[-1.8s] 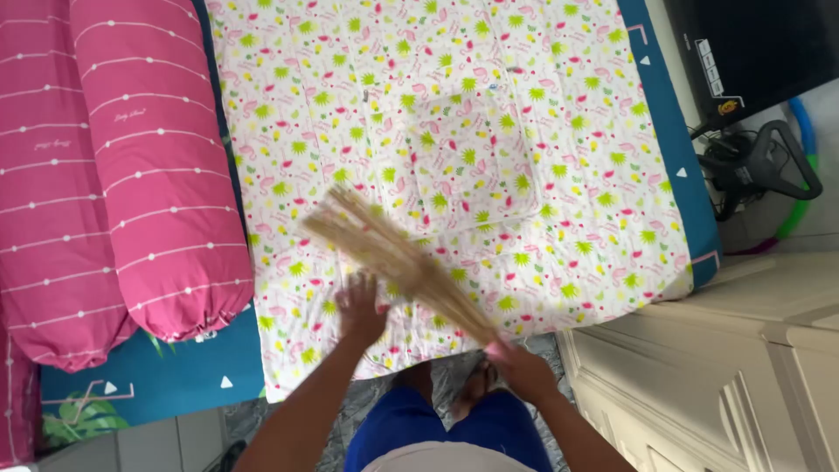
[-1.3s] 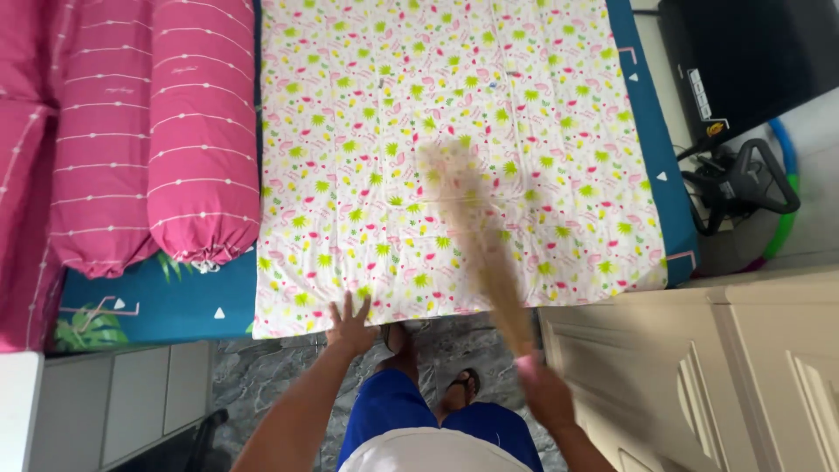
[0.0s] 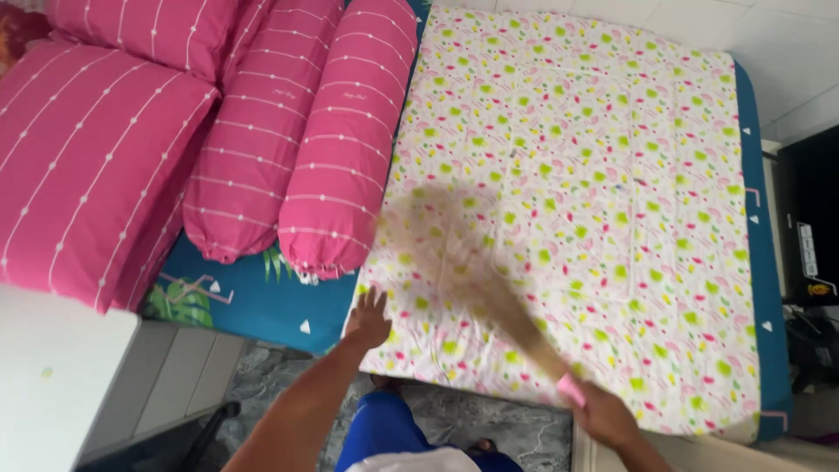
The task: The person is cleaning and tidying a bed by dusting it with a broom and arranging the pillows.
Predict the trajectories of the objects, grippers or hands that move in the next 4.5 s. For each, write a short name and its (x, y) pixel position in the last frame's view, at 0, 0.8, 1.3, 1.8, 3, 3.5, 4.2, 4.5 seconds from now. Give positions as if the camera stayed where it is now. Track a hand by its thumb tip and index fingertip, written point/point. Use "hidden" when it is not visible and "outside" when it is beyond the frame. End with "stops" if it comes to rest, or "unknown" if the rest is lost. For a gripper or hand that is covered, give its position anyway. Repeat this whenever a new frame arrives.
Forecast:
stick broom with pink handle: (496, 299) (503, 149) (688, 82) (815, 89) (729, 304) (494, 214) (496, 134) (685, 93)
left hand: (390, 322)/(383, 292) (429, 249)/(424, 216) (477, 219)/(455, 192) (485, 228)/(453, 196) (472, 281)/(463, 249) (458, 297)/(450, 263) (459, 306)/(452, 270) (456, 308)/(449, 271)
right hand: (570, 387)/(572, 371) (556, 218)/(559, 211) (691, 159)/(698, 154) (786, 136)/(780, 128) (656, 353)/(674, 355) (545, 294)/(538, 293) (556, 186)/(568, 202) (650, 136)/(660, 136)

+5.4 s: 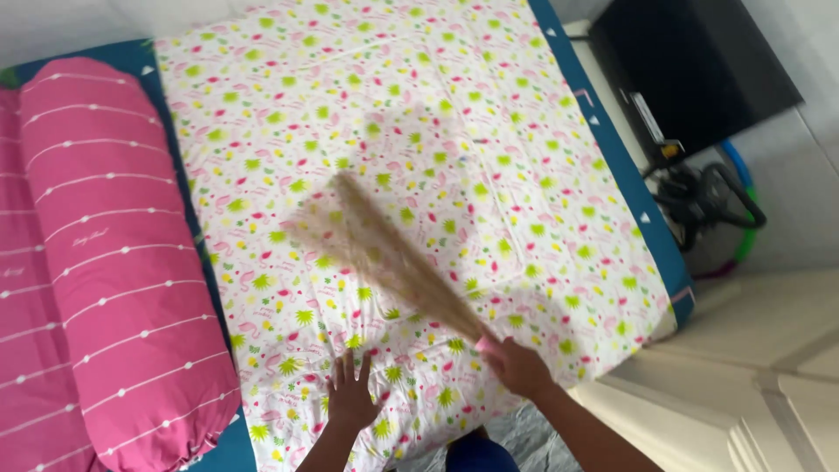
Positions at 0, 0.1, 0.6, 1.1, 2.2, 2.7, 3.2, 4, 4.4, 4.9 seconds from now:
stick broom with pink handle: (409, 273) (429, 278) (481, 288) (543, 251) (445, 252) (458, 398) outside (467, 263) (405, 189) (429, 187)
left hand: (388, 394)/(365, 352) (382, 401)/(367, 352) (386, 432)/(387, 371) (369, 443)/(377, 394) outside outside outside outside outside outside
right hand: (488, 358)/(482, 338) (504, 367)/(497, 361) (523, 391)/(532, 372) (538, 363)/(559, 341) (498, 315)/(506, 305) (567, 439)/(559, 416) outside (531, 349)/(529, 336) (454, 231)/(461, 230) (502, 226)/(510, 219)

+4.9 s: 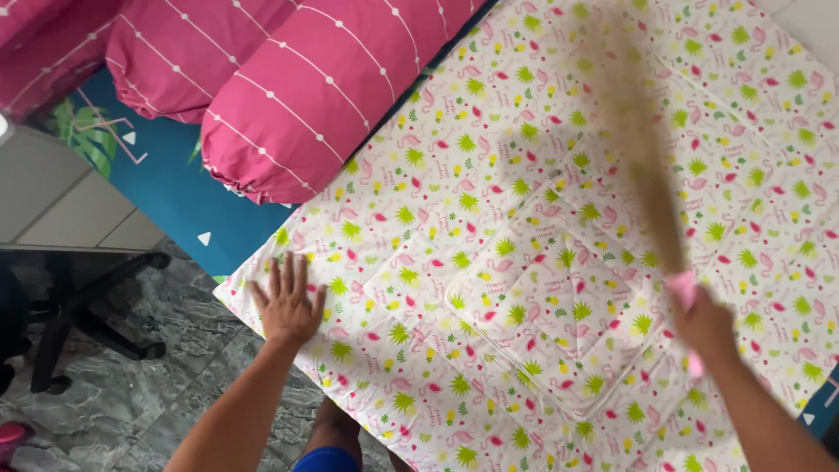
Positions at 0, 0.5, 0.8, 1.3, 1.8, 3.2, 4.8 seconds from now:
stick broom with pink handle: (652, 184) (438, 278) (584, 221) (534, 211) (386, 54) outside outside
pink striped rectangular pillow: (29, 24) (29, 24) (29, 24) (29, 24) (29, 24) (29, 24) outside
left hand: (324, 286)/(300, 253) (301, 298)/(264, 272) (275, 316)/(243, 289) (226, 227)/(184, 212) (260, 138)/(206, 108) (87, 86)/(33, 59) outside
right hand: (671, 292)/(684, 297) (535, 362)/(544, 348) (605, 328)/(606, 333) (589, 340)/(590, 334) (420, 154)/(431, 152) (410, 24)/(433, 62) (295, 186)/(310, 184)

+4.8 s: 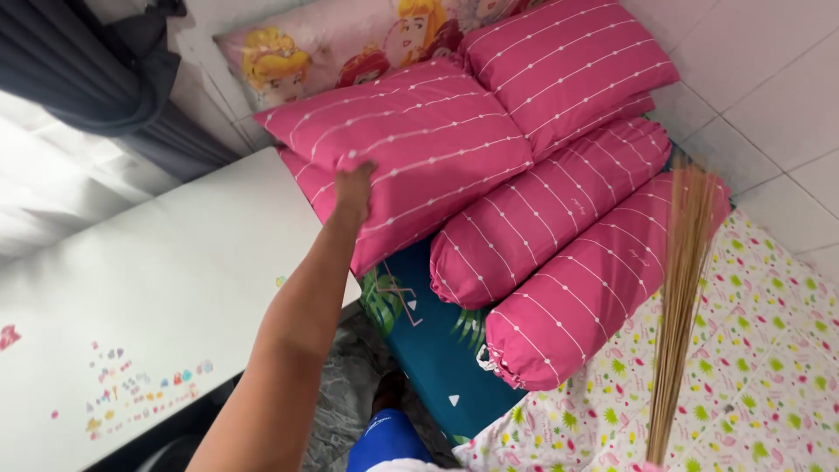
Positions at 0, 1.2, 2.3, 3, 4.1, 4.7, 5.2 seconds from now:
stick broom with pink handle: (679, 321) (467, 363) (255, 362) (166, 414) (162, 355) (261, 311) (261, 338)
pink striped rectangular pillow: (406, 151) (136, 293) (272, 275) stops
left hand: (374, 165)/(367, 174) outside (158, 457)/(137, 405) (156, 413)/(141, 373) (161, 382)/(144, 344) (167, 376)/(145, 344) (167, 380)/(144, 354)
right hand: (616, 448)/(613, 441) outside outside outside (259, 415)/(291, 394) (326, 387)/(353, 373) (340, 411)/(365, 399)

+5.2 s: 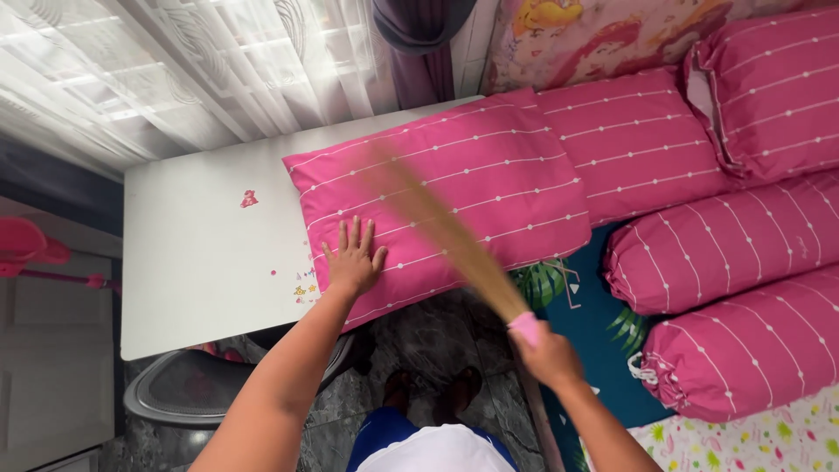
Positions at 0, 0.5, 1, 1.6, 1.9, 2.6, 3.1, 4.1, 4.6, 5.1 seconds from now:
stick broom with pink handle: (459, 246) (441, 252) (739, 247) (509, 229) (302, 260) (356, 247) (290, 274) (336, 187) (411, 255) (472, 271)
pink striped rectangular pillow: (439, 197) (421, 196) (449, 152) (378, 213) (377, 205) (377, 205) (377, 205) (377, 205) (377, 205) (380, 195)
left hand: (385, 249)/(370, 222) (384, 287)/(381, 253) (394, 124)/(381, 122) (324, 161)/(319, 143) (323, 251)/(307, 214) (315, 257)/(296, 221) (319, 255)/(302, 220) (320, 252)/(300, 221) (321, 257)/(293, 222) (302, 234)/(311, 236)
right hand: (516, 332)/(535, 332) (501, 342)/(522, 339) (644, 393)/(632, 411) (512, 373)/(521, 384) (394, 351)/(421, 349) (419, 346)/(443, 350) (388, 354)/(417, 349) (404, 271)/(428, 272) (445, 368)/(462, 369) (495, 390)/(514, 404)

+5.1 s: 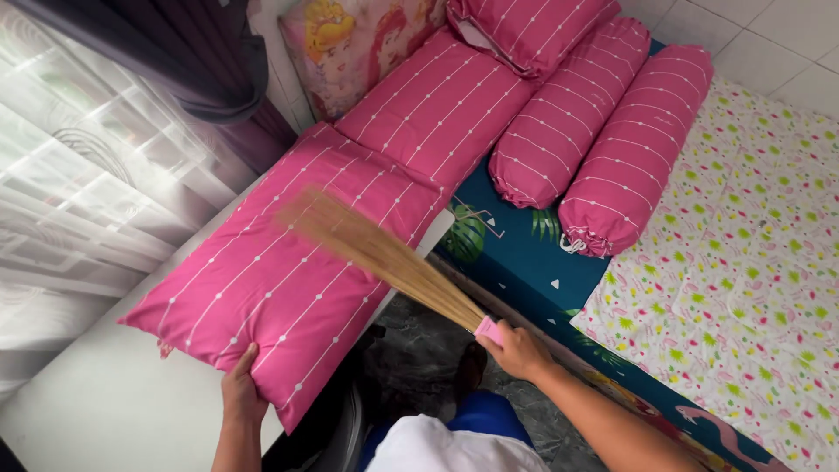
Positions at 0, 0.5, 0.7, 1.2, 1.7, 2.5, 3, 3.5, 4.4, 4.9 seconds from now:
stick broom with pink handle: (400, 269) (567, 137) (630, 97) (654, 102) (632, 122) stops
pink striped rectangular pillow: (295, 269) (287, 204) (333, 132) (400, 113) (437, 58) (453, 70) (450, 71) (463, 26) stops
pink striped rectangular pillow: (531, 26) (531, 26) (531, 26) (531, 26) (531, 26) (531, 26) (531, 26) (531, 26) (451, 103) (386, 166)
left hand: (253, 345)/(261, 342) (286, 176)/(257, 152) (301, 81)/(277, 60) (363, 157)/(359, 163) (410, 68)/(396, 68) (393, 123)/(372, 118) (400, 151)/(384, 150) (433, 111)/(413, 96) (449, 111)/(410, 86) (363, 174)/(362, 174)
right hand: (483, 339)/(503, 337) (593, 229)/(599, 237) (630, 183)/(629, 201) (645, 167)/(641, 187) (624, 177)/(635, 193) (516, 43)/(509, 52) (512, 68)/(510, 81) (491, 60)/(499, 42) unknown

